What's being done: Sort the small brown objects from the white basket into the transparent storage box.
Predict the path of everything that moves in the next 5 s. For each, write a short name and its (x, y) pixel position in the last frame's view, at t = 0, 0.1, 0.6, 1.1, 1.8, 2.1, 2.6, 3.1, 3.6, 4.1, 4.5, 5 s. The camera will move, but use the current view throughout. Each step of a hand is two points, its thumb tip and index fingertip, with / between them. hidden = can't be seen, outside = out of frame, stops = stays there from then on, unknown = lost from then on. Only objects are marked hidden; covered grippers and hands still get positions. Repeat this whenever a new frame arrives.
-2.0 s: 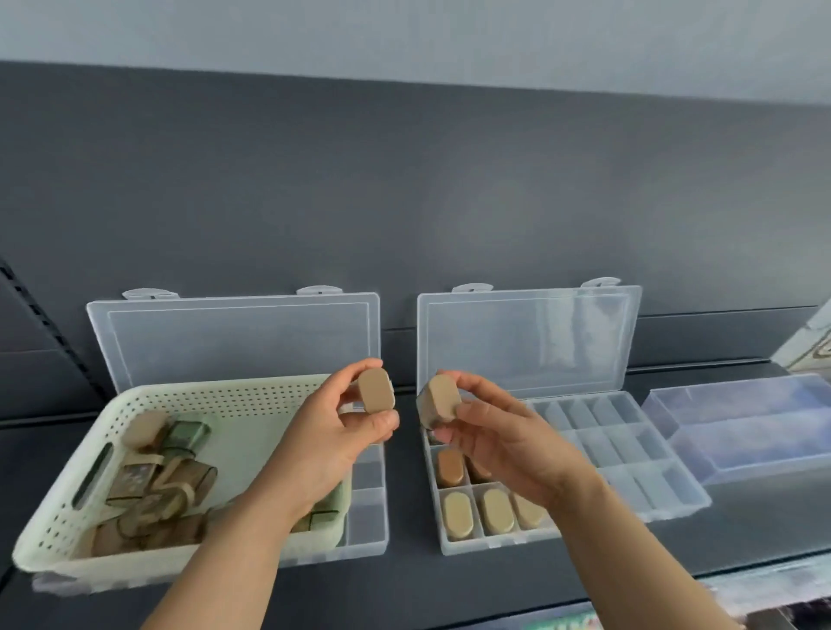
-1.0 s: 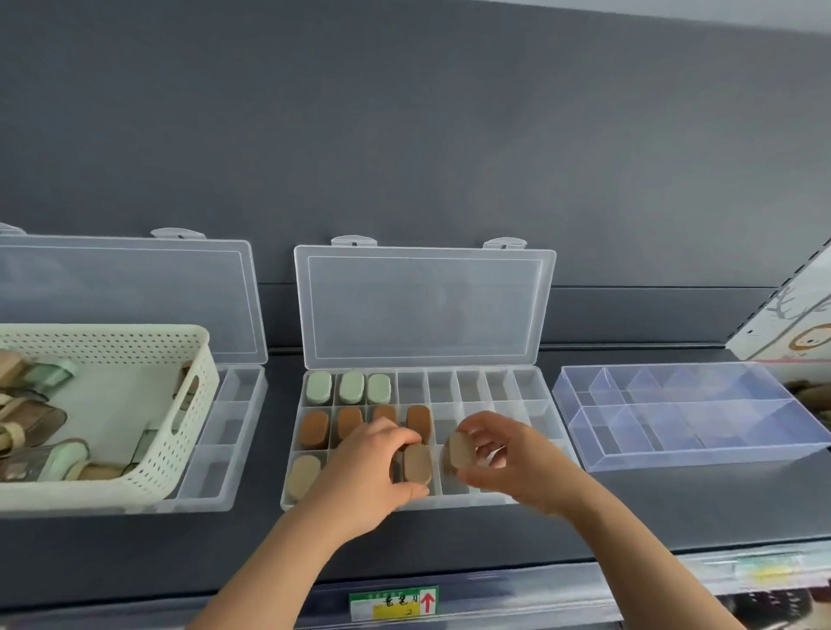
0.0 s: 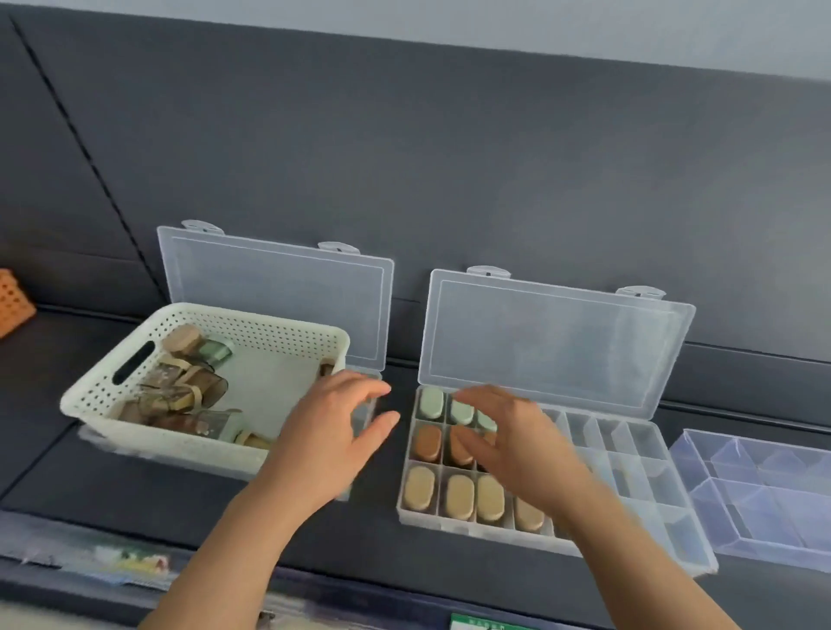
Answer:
beige-capped small sharpener: (175, 400) (175, 400) (175, 400) (148, 358) (166, 322) (317, 332) (571, 458) (608, 518) stops
tan-capped small sharpener: (204, 384) (204, 384) (204, 384) (204, 384) (261, 330) (398, 346) (636, 457) (659, 511) (650, 529) stops
left hand: (398, 413)/(395, 385) (324, 394)/(323, 370) (159, 399)/(166, 367) (138, 372)/(152, 335) (174, 346)/(176, 294) (324, 353)/(330, 305) (595, 493)/(597, 433) (622, 530)/(631, 496) (619, 499)/(620, 463) (326, 378)/(326, 356) (170, 345)/(173, 314) (149, 357)/(160, 323)
right hand: (452, 420)/(446, 386) (397, 399)/(392, 364) (215, 370)/(221, 352) (221, 365)/(228, 349) (238, 349)/(247, 332) (400, 326)/(382, 325) (638, 467)/(632, 434) (657, 530)/(648, 484) (645, 506)/(635, 472) (408, 371)/(401, 344) (250, 348)/(248, 328) (223, 363)/(203, 340)

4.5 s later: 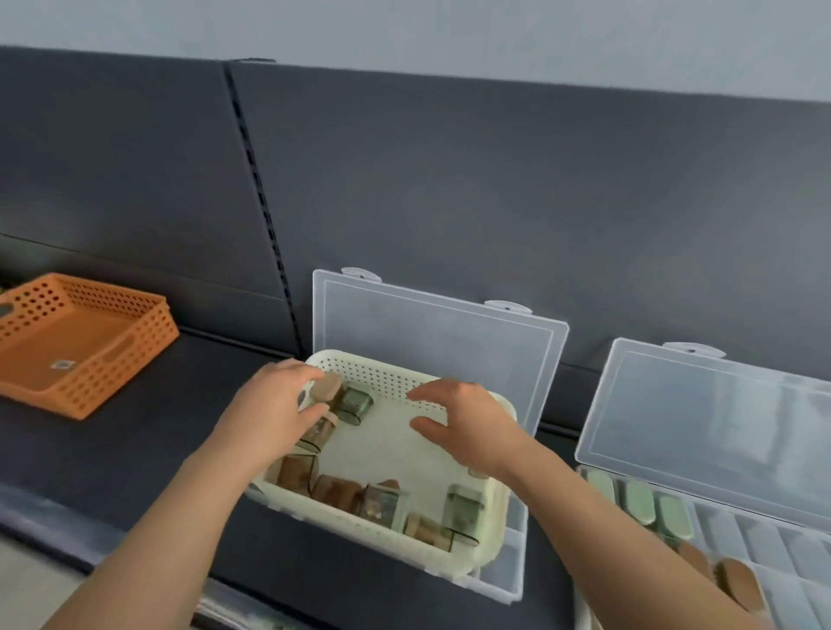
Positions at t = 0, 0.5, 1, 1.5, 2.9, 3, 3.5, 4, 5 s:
green-capped small sharpener: (353, 405) (353, 413) (407, 425) (447, 466) (805, 537) (795, 540) (777, 544) stops
green-capped small sharpener: (384, 507) (384, 507) (384, 507) (391, 496) (766, 513) (749, 522) (727, 529) (717, 527) (717, 527)
left hand: (327, 402)/(327, 366) (302, 411)/(312, 373) (368, 450)/(375, 418) (402, 508)/(416, 466) (783, 545)/(770, 486) (769, 552)/(755, 493) (743, 545)/(733, 496) (684, 469)/(673, 439) (475, 496)/(466, 463)
right hand: (412, 416)/(404, 389) (368, 419)/(345, 390) (409, 438)/(403, 406) (451, 482)/(443, 438) (798, 551)/(782, 500) (786, 553)/(765, 502) (763, 555)/(744, 506) (705, 481)/(686, 437) (490, 462)/(500, 417)

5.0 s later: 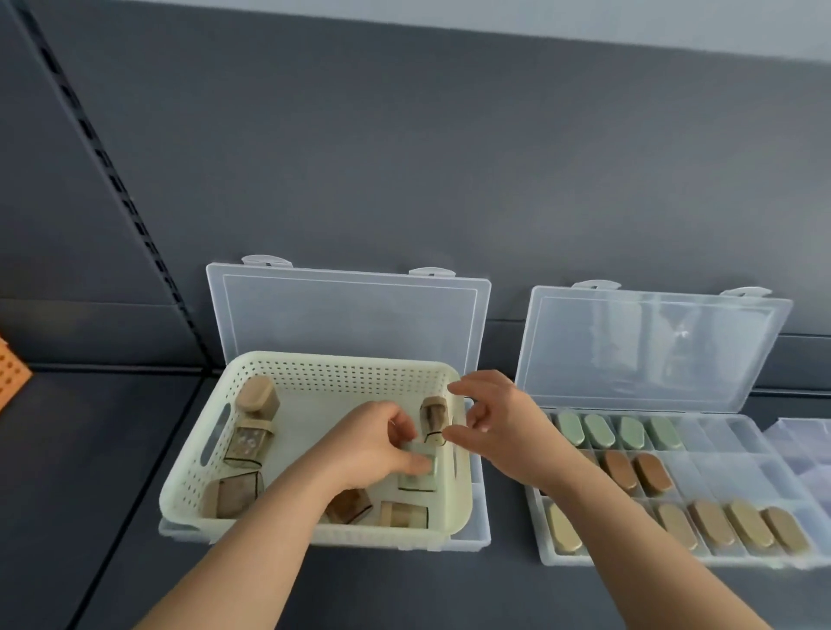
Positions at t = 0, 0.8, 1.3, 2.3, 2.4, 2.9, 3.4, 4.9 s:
green-capped small sharpener: (417, 470) (382, 389) (660, 414) (745, 452) (759, 455) (740, 462) (741, 438) (691, 429)
tan-capped small sharpener: (434, 420) (454, 386) (719, 416) (808, 485) (816, 493) (817, 518) (823, 527) (823, 527)
left hand: (433, 465)/(417, 435) (388, 387)/(381, 358) (674, 429)/(666, 392) (766, 471)/(747, 433) (787, 475)/(759, 439) (770, 492)/(738, 440) (770, 468)/(743, 418) (398, 419)/(379, 383)
right hand: (441, 428)/(441, 383) (464, 393)/(465, 359) (727, 432)/(714, 404) (806, 500)/(780, 453) (820, 505)/(790, 458) (816, 530)/(778, 487) (758, 441)/(730, 425) (466, 398)/(444, 370)

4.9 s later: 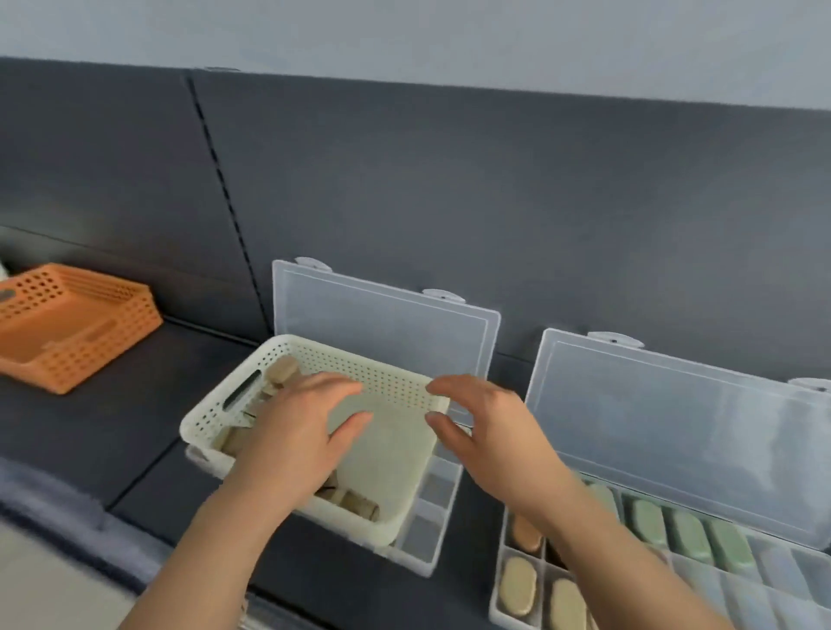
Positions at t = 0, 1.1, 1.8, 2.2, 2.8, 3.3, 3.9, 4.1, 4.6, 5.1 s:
beige-capped small sharpener: hidden (280, 396) (354, 396) (505, 420) outside outside hidden hidden hidden hidden
tan-capped small sharpener: (282, 372) (282, 372) (304, 384) (434, 392) (775, 591) outside outside hidden hidden hidden
left hand: (365, 411)/(363, 377) (230, 394)/(241, 360) (299, 381)/(312, 372) (448, 400)/(447, 374) (792, 621)/(776, 551) outside (789, 582)/(765, 538) (618, 491)/(607, 457) (278, 438)/(285, 409) (292, 455)/(299, 432)
right hand: (425, 408)/(419, 380) (276, 410)/(288, 383) (345, 406)/(358, 369) (487, 429)/(514, 401) outside outside (822, 588)/(796, 540) (657, 495)/(637, 458) (321, 449)/(322, 428) (311, 460)/(326, 443)

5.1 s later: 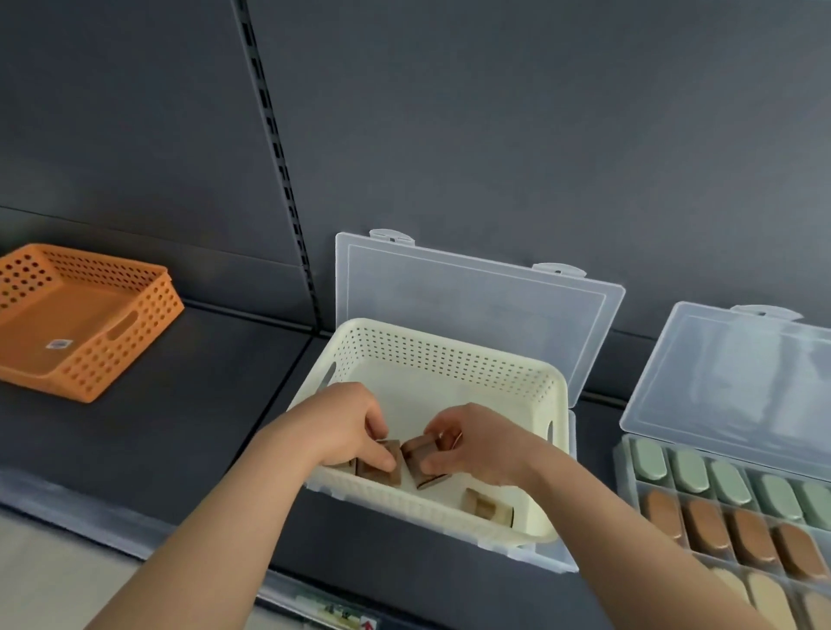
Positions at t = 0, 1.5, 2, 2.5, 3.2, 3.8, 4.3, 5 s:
brown-capped small sharpener: (379, 462) outside outside outside stops
brown-capped small sharpener: (425, 460) outside outside outside stops
tan-capped small sharpener: (334, 447) (334, 447) (334, 447) (334, 447) (334, 447) (334, 447) (346, 442) (481, 391)
beige-capped small sharpener: (487, 508) (487, 508) (487, 508) (487, 508) (487, 508) (483, 501) (463, 454) (576, 408)
left hand: (396, 462)/(390, 432) outside outside outside (442, 463)/(438, 446) (435, 463)/(429, 467) (346, 445)/(369, 408) (506, 364)/(510, 361)
right hand: (417, 464)/(422, 440) outside outside outside (494, 480)/(478, 458) (468, 476)/(450, 479) (461, 439)/(440, 430) (593, 392)/(572, 381)

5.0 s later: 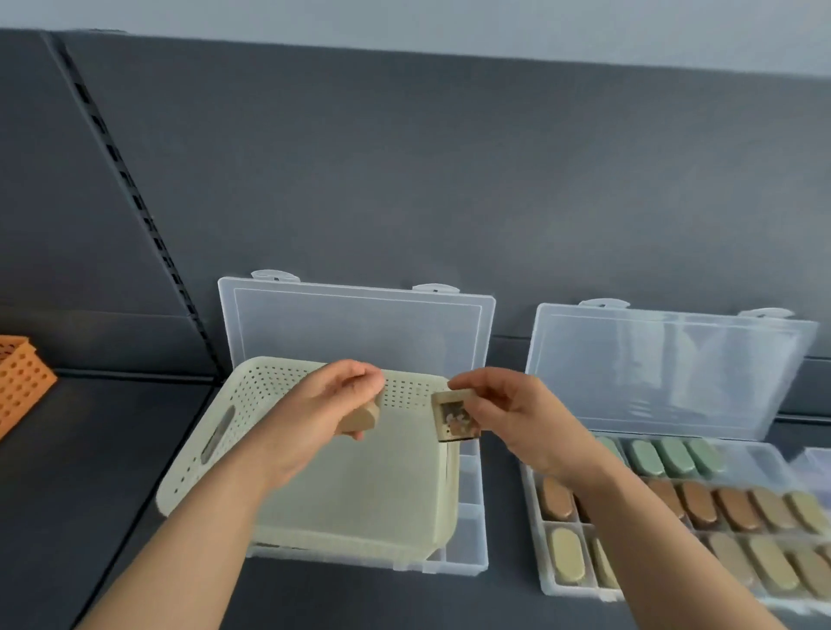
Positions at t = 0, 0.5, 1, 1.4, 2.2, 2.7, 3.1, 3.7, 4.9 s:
tan-capped small sharpener: (360, 416) (681, 409) (774, 432) (769, 437) (764, 459) stops
beige-capped small sharpener: (456, 414) (736, 423) (822, 448) (795, 451) (784, 460) (784, 461) (782, 459) (795, 461) (795, 461)
left hand: (382, 386)/(390, 381) (711, 389)/(675, 404) (774, 412)/(767, 413) (791, 462)/(759, 418) (736, 446)/(714, 415) (725, 459)/(693, 427) (737, 455)/(715, 419) (739, 466)/(707, 426) (761, 510)/(719, 462)
right hand: (466, 397)/(449, 390) (744, 414)/(723, 398) (819, 451)/(806, 425) (783, 455)/(758, 420) (762, 457)/(739, 426) (765, 459)/(734, 439) (763, 459)/(740, 431) (782, 496)/(763, 467) (779, 502)/(751, 465)

